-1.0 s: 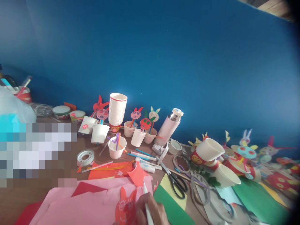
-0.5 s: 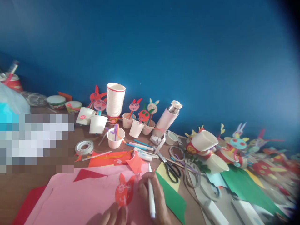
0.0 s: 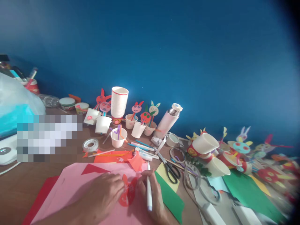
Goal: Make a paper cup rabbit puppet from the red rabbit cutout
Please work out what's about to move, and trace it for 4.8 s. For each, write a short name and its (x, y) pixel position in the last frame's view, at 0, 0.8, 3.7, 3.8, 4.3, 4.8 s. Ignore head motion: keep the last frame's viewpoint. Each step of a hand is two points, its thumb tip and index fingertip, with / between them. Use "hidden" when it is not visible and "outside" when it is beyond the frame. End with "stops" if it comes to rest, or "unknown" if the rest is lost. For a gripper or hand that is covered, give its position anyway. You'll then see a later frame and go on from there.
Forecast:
red paper rabbit cutout: (127, 194) (126, 195) hidden hidden (141, 213) (140, 211)
white marker pen: (149, 191) (144, 194) (139, 204) (141, 203) (157, 199) (156, 201)
left hand: (119, 186)/(121, 197) (121, 184)/(119, 189) (141, 193)/(133, 210) (137, 194)/(130, 206) (128, 211)/(128, 214) (135, 208)/(134, 211)
right hand: (140, 180)/(140, 177) (134, 193)/(134, 189) (134, 205)/(125, 199) (135, 208)/(129, 200) (147, 185)/(146, 182) (146, 188)/(145, 184)

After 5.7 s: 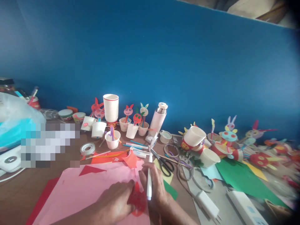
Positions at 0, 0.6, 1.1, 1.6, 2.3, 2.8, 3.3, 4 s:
red paper rabbit cutout: (138, 200) (141, 208) (111, 166) (107, 161) (106, 158) (104, 160) (107, 159) (118, 146)
white marker pen: (150, 180) (150, 174) (131, 166) (116, 178) (106, 171) stops
left hand: (130, 205)/(132, 197) (134, 209)/(133, 206) (110, 168)/(112, 169) (105, 161)/(104, 166) (104, 158)/(104, 162) (101, 152)/(100, 161) (101, 151)/(100, 161) (111, 129)/(112, 128)
right hand: (143, 172)/(142, 168) (145, 166)/(145, 165) (134, 163)/(131, 160) (131, 168)/(124, 168) (111, 156)/(113, 162) (112, 159)/(116, 164) (112, 158)/(117, 163) (124, 145)/(126, 154)

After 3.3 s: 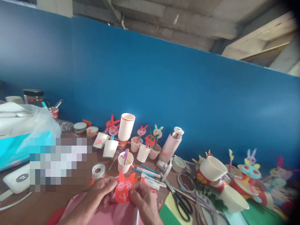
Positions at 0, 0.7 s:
red paper rabbit cutout: (124, 189) (139, 176)
left hand: (118, 178)/(114, 189) (128, 151)/(127, 149)
right hand: (130, 189)/(133, 195) (146, 176)/(145, 185)

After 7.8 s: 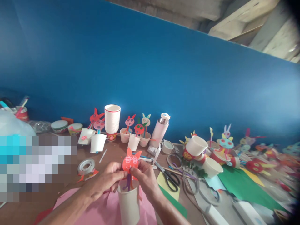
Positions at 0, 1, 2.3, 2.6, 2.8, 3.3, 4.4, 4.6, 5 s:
red paper rabbit cutout: (131, 163) (131, 163) (130, 162) (127, 159) (125, 156) (125, 156) (110, 140) (113, 143) (117, 147)
white paper cup with purple straw: (129, 202) (127, 205) (127, 204) (125, 199) (123, 196) (123, 193) (115, 160) (116, 161) (118, 165)
right hand: (131, 168)/(131, 169) (131, 169)/(129, 168) (133, 168)/(137, 172) (136, 162)/(136, 167) (136, 161)/(137, 165) (137, 161)/(137, 166) (154, 175)/(155, 180) (152, 178)/(152, 183) (151, 179)/(151, 184)

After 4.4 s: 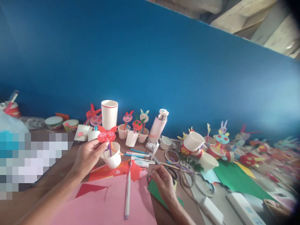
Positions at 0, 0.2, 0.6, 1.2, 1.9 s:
red paper rabbit cutout: (107, 136) (110, 139) (114, 144) (115, 144) (115, 153)
white paper cup with purple straw: (112, 156) (113, 157) (116, 161) (118, 164) (114, 171)
left hand: (110, 143)/(109, 143) (112, 145)/(111, 145) (115, 149)/(114, 151) (117, 150)/(117, 151) (115, 159)/(116, 159)
right hand: (152, 170)/(153, 175) (150, 173)/(150, 178) (149, 174)/(149, 179) (147, 176)/(146, 181) (145, 177)/(147, 182)

